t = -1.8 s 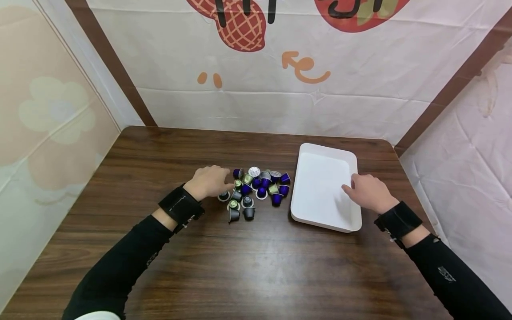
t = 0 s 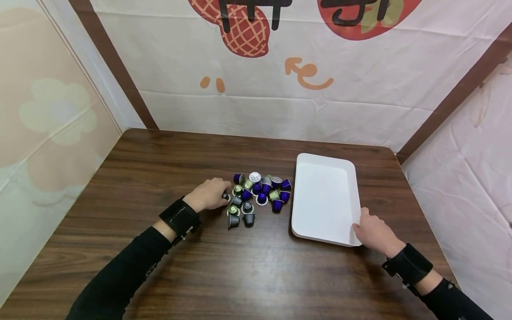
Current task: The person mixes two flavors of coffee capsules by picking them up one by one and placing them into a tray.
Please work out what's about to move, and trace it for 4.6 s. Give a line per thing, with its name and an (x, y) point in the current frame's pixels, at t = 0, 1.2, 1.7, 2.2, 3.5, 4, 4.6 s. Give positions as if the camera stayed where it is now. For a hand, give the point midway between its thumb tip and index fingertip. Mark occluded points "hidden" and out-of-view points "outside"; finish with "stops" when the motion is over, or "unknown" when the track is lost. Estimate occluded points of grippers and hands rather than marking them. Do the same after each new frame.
gray coffee capsule: (226, 196) (275, 183) (300, 191) (310, 191) (307, 195) stops
left hand: (218, 198) (267, 184) (291, 188) (298, 191) (238, 171) (232, 176) (236, 172)

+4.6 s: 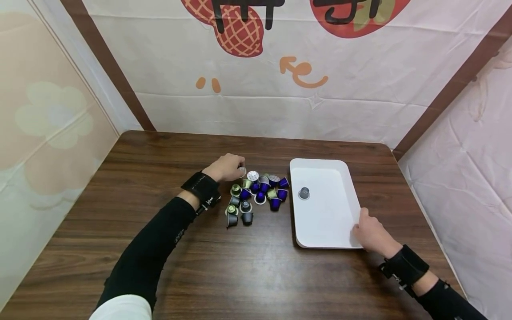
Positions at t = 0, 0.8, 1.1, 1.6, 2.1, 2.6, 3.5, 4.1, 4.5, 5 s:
blue coffee capsule: (242, 171) (292, 206) (306, 219) (315, 229) (332, 229) (332, 231) stops
left hand: (234, 171) (285, 208) (299, 220) (303, 230) (321, 227) (332, 228) (248, 203) (225, 224) stops

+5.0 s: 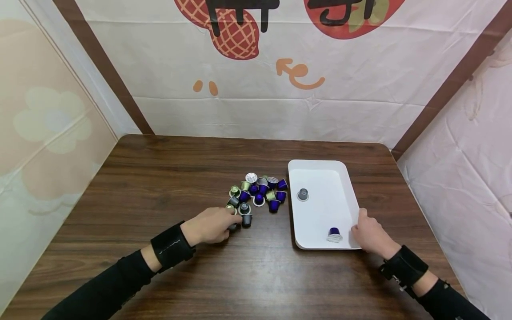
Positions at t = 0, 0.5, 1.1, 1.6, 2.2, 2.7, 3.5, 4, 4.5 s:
gray coffee capsule: (234, 227) (254, 221) (288, 217) (307, 223) (305, 240) stops
green coffee capsule: (230, 209) (230, 209) (230, 209) (230, 209) (230, 209) (230, 209) (229, 213) (228, 214) (244, 201)
left hand: (223, 228) (245, 223) (279, 220) (296, 227) (302, 229) (247, 207) (223, 218) (221, 217) (237, 204)

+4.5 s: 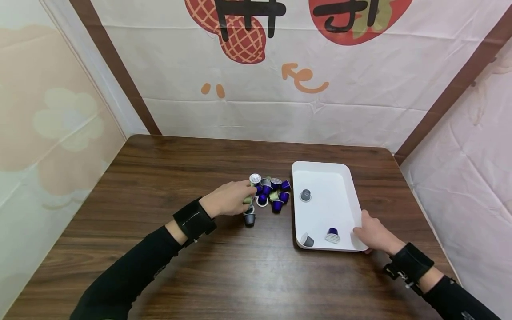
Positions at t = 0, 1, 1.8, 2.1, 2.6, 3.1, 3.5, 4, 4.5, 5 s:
green coffee capsule: (248, 200) (306, 211) (305, 219) stops
gray coffee capsule: (237, 199) (237, 199) (237, 199) (237, 199) (237, 199) (237, 200) (239, 202) (240, 197) (263, 191) (290, 194)
left hand: (241, 203) (296, 215) (270, 197) (241, 195) (232, 199) (231, 203) (230, 204) (234, 197) (255, 192) (281, 198)

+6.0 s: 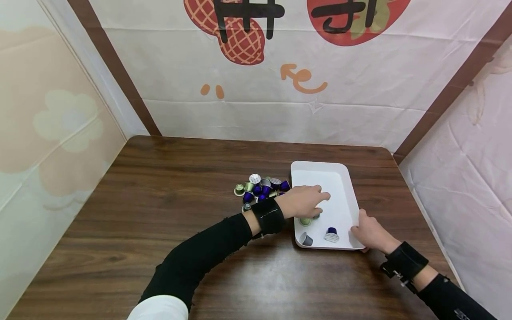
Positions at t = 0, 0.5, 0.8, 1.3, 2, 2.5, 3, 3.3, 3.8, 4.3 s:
green coffee capsule: (239, 189) (239, 189) (239, 189) (239, 189) (239, 190) (237, 192) (243, 184) (255, 179) (283, 176) (299, 180)
left hand: (313, 205) (271, 186) (245, 178) (234, 181) (233, 191) (229, 193) (237, 184) (248, 179) (275, 179) (288, 182)

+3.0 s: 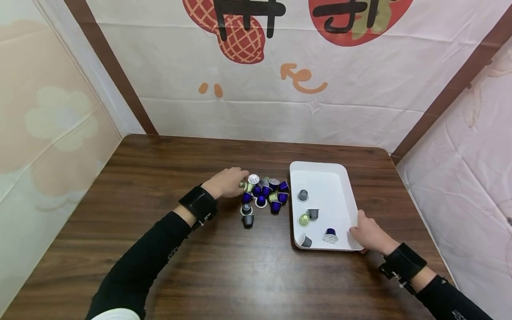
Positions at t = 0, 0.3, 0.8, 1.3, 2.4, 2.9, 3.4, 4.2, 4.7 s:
green coffee capsule: (242, 185) (255, 180) (283, 177) (298, 181) (297, 189) stops
coffee capsule with silver foil lid: (254, 179) (254, 179) (254, 179) (254, 179) (254, 179) (255, 180) (255, 182) (259, 178) (281, 182)
left hand: (236, 185) (247, 180) (274, 180) (288, 183) (251, 172) (246, 176) (246, 181) (249, 178) (274, 182)

